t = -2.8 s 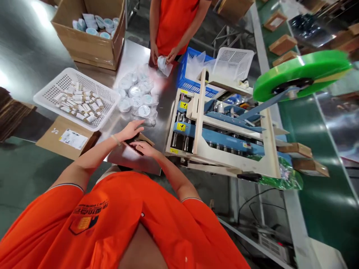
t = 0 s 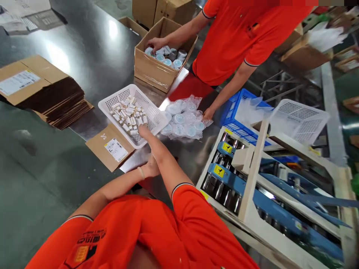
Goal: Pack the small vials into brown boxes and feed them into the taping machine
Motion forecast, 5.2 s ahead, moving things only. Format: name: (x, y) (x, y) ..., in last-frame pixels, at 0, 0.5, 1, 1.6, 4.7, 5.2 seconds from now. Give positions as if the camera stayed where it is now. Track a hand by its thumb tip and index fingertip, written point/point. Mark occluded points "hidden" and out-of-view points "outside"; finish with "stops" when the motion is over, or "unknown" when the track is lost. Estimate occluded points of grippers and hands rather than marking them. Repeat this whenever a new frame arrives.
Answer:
small stack of flat labelled cartons: (111, 147) (111, 147) (111, 147) (111, 147) hidden (93, 113)
small brown box: (165, 162) (166, 162) (169, 165) (172, 169) hidden hidden
left hand: (166, 167)/(171, 163) (167, 173)/(165, 171) (171, 176)/(169, 174) (172, 174)/(173, 166) unknown

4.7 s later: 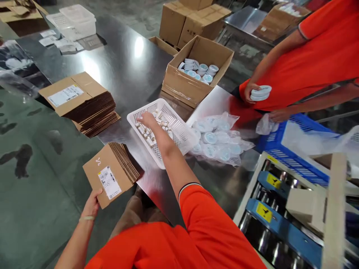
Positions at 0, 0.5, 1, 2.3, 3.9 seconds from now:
small stack of flat labelled cartons: hidden (123, 127) (138, 127) stops
small brown box: hidden hidden hidden (206, 210) (187, 189)
right hand: (137, 119)/(141, 116) (155, 144)/(155, 141) (154, 126)/(154, 126) (194, 222)/(193, 216) (219, 182)/(212, 185)

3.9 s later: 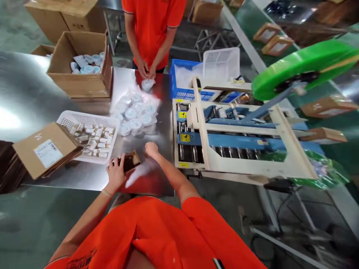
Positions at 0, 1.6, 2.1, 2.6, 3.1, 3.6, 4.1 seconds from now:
small brown box: (129, 162) (136, 161) (137, 161) (136, 161) (142, 163) (143, 162) (148, 161)
small white vial: hidden hidden (120, 147) (141, 159) hidden hidden hidden
left hand: (129, 168)/(123, 154) (138, 168)/(141, 162) (140, 169)/(138, 167) (140, 169)/(138, 169) (137, 163)/(137, 157) (140, 164)/(140, 157) (150, 170)/(138, 155)
right hand: (144, 141)/(141, 147) (108, 147)/(109, 145) (120, 145)/(119, 145) (144, 155)/(143, 153) (151, 167)/(149, 166) (151, 161)/(149, 153) (154, 165)/(156, 151)

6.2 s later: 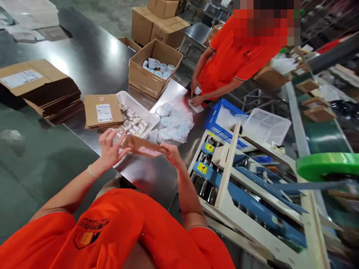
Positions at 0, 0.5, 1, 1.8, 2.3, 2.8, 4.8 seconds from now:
small brown box: (142, 146) (154, 158) (158, 160) (157, 154) (148, 153) stops
left hand: (128, 146)/(125, 136) (151, 148)/(145, 153) (156, 153)/(154, 146) (156, 160)/(160, 146) (147, 159)/(147, 143) (146, 159)/(147, 144) (153, 163)/(152, 160)
right hand: (158, 148)/(157, 147) (160, 170)/(157, 161) unknown

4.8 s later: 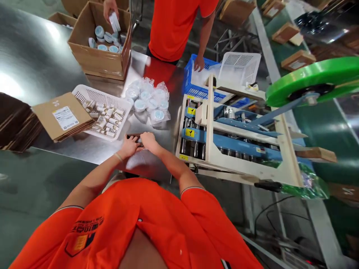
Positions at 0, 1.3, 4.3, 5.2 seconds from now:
small brown box: (136, 140) (146, 144) hidden hidden
small brown box: hidden hidden (149, 149) (144, 143)
left hand: (142, 147)/(141, 146) (145, 151)/(139, 136) (148, 139)/(146, 134) (146, 144)/(138, 131)
right hand: (143, 139)/(141, 138) (151, 149)/(151, 139) unknown

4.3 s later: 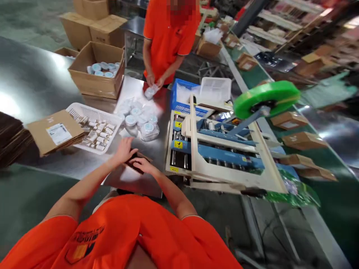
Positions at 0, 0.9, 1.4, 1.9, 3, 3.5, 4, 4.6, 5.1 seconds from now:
small brown box: (137, 161) (133, 155) (124, 155) (125, 157) hidden (132, 154) (126, 156) stops
bagged white and blue lids: (149, 131) (149, 131) (149, 131) (137, 134) hidden (128, 156) hidden hidden hidden
left hand: (135, 151)/(134, 147) (134, 157)/(127, 144) (124, 161)/(117, 147) (126, 163)/(119, 147) unknown

